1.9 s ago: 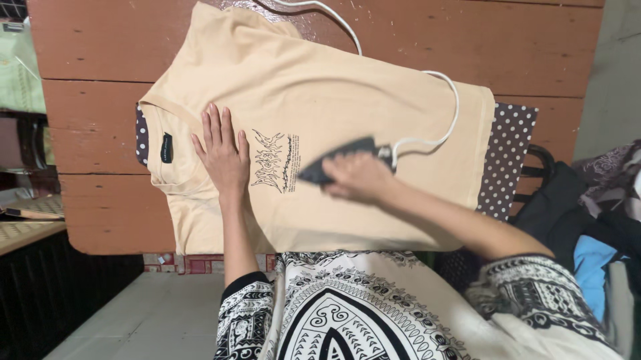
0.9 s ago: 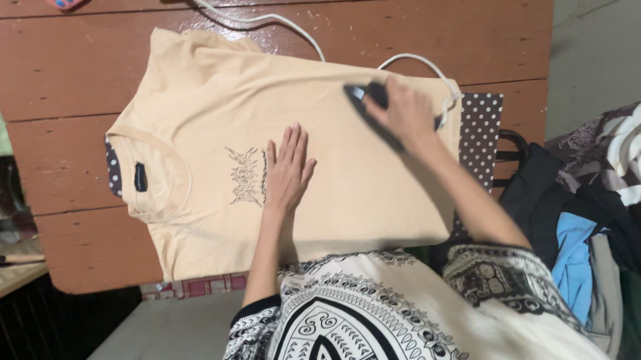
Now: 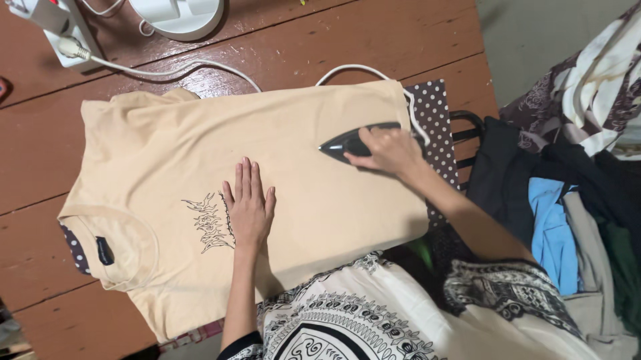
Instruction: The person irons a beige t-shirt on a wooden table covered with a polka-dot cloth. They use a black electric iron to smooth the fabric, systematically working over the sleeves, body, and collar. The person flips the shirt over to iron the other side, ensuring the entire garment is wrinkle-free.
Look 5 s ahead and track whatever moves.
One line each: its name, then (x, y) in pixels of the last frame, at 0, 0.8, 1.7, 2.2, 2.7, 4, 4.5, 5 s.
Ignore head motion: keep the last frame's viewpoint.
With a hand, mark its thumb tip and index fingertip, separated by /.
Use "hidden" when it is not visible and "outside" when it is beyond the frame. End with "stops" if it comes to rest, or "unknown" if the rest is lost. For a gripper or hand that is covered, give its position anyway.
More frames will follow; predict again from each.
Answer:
black electric iron: (366, 146) (359, 26) (346, 61) (352, 56) (380, 176) (376, 175) (348, 148) (305, 121)
beige t-shirt: (255, 195) (255, 195) (256, 201) (267, 201) stops
left hand: (272, 187)/(253, 162) (198, 197)/(172, 177) (206, 250)/(182, 236) (224, 185)/(203, 163) (225, 180)/(204, 158) (201, 175)/(177, 155) (197, 178)/(172, 159) (193, 180)/(168, 162)
right hand: (347, 156)/(367, 136) (378, 29)/(381, 24) (385, 194)/(395, 177) (352, 52)/(358, 40) (372, 199)/(381, 175) (366, 200)/(378, 176) (334, 173)/(348, 151) (276, 126)/(301, 109)

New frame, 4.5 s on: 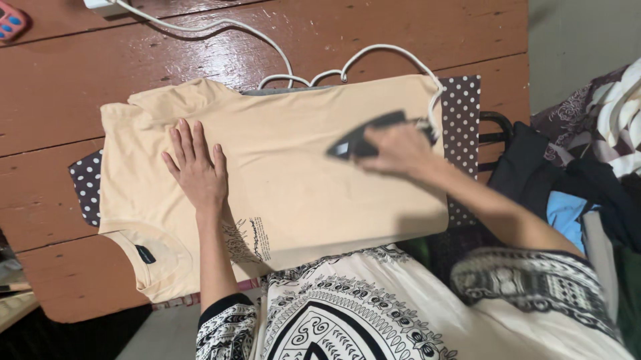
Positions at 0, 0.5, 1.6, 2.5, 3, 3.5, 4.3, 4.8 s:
black electric iron: (377, 140) (337, 105) (304, 129) (275, 93) (294, 102) (408, 136) (442, 104) (411, 105)
beige t-shirt: (275, 180) (275, 180) (278, 177) (278, 171) (300, 193) stops
left hand: (218, 147)/(195, 122) (213, 148)/(190, 125) (210, 90)/(196, 91) (199, 109)/(190, 90) (250, 154)/(232, 131) (319, 161)/(302, 131) (324, 162)/(309, 134) (304, 162)/(289, 136)
right hand: (359, 163)/(376, 143) (307, 105)/(336, 92) (287, 156)/(294, 132) (240, 95)/(267, 73) (258, 104)/(282, 88) (383, 144)/(413, 132) (426, 87)/(452, 82) (385, 110)/(413, 92)

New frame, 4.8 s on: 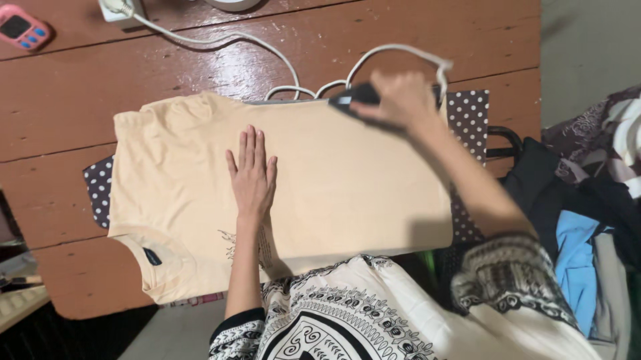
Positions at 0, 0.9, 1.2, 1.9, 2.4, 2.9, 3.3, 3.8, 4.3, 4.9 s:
black electric iron: (381, 103) (332, 55) (332, 55) (323, 47) (221, 168) (256, 141) (258, 156) (176, 167) (143, 150) (145, 163)
beige t-shirt: (282, 190) (260, 181) (274, 185) (286, 190) (272, 193) (271, 190) (272, 192) (262, 187) (245, 183) (241, 192)
left hand: (274, 157)/(258, 130) (157, 186)/(128, 168) (180, 196)/(152, 176) (150, 191)/(117, 183) (129, 198)/(121, 205) (142, 190)/(131, 198) (140, 186)/(133, 198) (136, 187)/(129, 198) (128, 191)/(128, 201) (127, 190)/(130, 199)
right hand: (352, 107)/(381, 90) (354, 125)/(368, 94) (378, 152)/(387, 125) (317, 39)/(337, 36) (222, 197)/(217, 170) (249, 158)/(258, 133) (255, 179)/(265, 156) (157, 173)/(160, 147) (121, 154)/(125, 130) (124, 167)/(128, 146)

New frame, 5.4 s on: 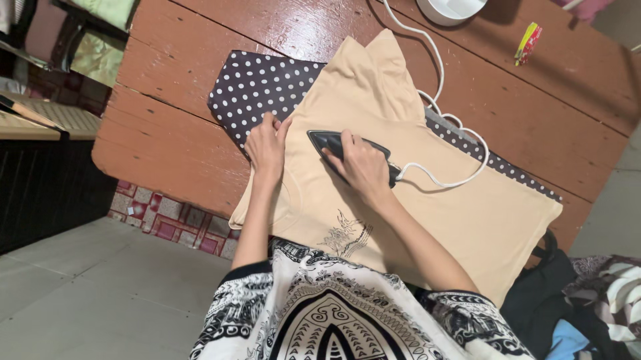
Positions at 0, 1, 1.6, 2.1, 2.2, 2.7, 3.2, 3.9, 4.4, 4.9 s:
black electric iron: (351, 156) (314, 116) (311, 145) (329, 135) (334, 113) (325, 123) (334, 158) (340, 148) (346, 181) (466, 229)
beige t-shirt: (389, 190) (387, 185) (395, 179) (401, 188) (408, 194) stops
left hand: (289, 120)/(276, 128) (267, 143)/(256, 144) (256, 141)/(253, 143) (274, 154)/(269, 143) (285, 161)/(278, 146) (276, 161)/(268, 149) (280, 153)/(276, 138) (300, 152)/(289, 125) (285, 145)/(283, 125) (385, 176)/(388, 146)
right hand: (324, 149)/(347, 141) (281, 117)/(304, 97) (278, 156)/(296, 133) (298, 156)/(313, 132) (299, 116)/(317, 93) (292, 137)/(310, 116) (313, 150)/(329, 135) (326, 125)/(345, 125) (323, 176)/(341, 156) (460, 209)/(474, 213)

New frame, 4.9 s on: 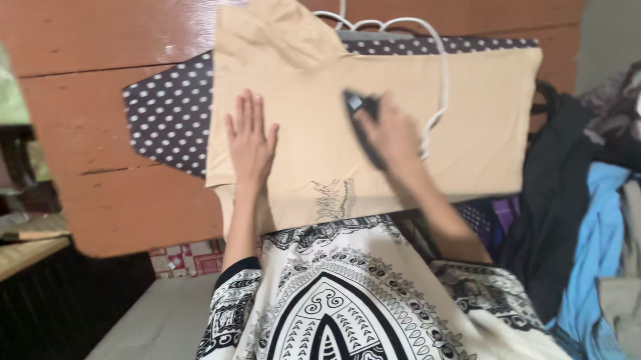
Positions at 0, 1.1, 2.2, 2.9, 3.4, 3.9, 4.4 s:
black electric iron: (379, 128) (501, 177) (518, 154) (420, 131) (443, 81) (401, 55) (392, 32)
left hand: (277, 125)/(256, 94) (337, 119)/(325, 86) (356, 115)/(341, 83) (282, 106)/(251, 85) (281, 104)/(250, 82) unknown
right hand: (360, 112)/(379, 106) (433, 175)/(445, 164) (437, 149)/(460, 137) (378, 157)/(379, 132) (385, 109)/(397, 93) (349, 60)/(368, 42) (343, 47)/(367, 28)

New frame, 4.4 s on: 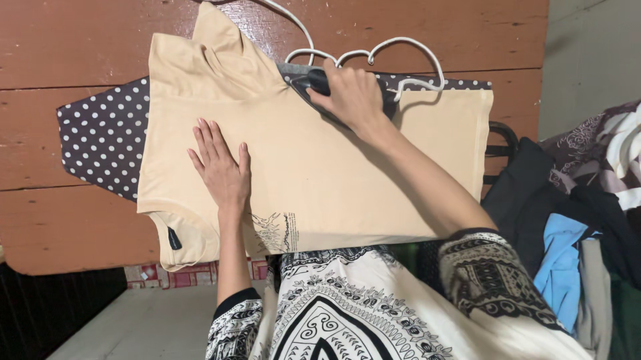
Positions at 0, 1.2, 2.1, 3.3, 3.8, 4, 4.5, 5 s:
black electric iron: (340, 96) (315, 107) (444, 51) (502, 91) (502, 91) (534, 52) (367, 135) (564, 239)
beige t-shirt: (306, 165) (306, 165) (306, 165) (314, 157) (311, 154) (320, 154) stops
left hand: (244, 146)/(210, 123) (244, 149)/(212, 125) (246, 155)/(216, 132) (135, 76)/(116, 74) (155, 64)/(126, 44) (212, 126)/(180, 101) (223, 156)/(205, 129) (254, 152)/(232, 129)
right hand: (308, 92)/(333, 74) (278, 104)/(299, 87) (472, 3)/outside (530, 78)/(536, 74) (458, 73)/(494, 37) (434, 47)/(452, 28) (326, 133)/(320, 116) (437, 148)/(460, 137)

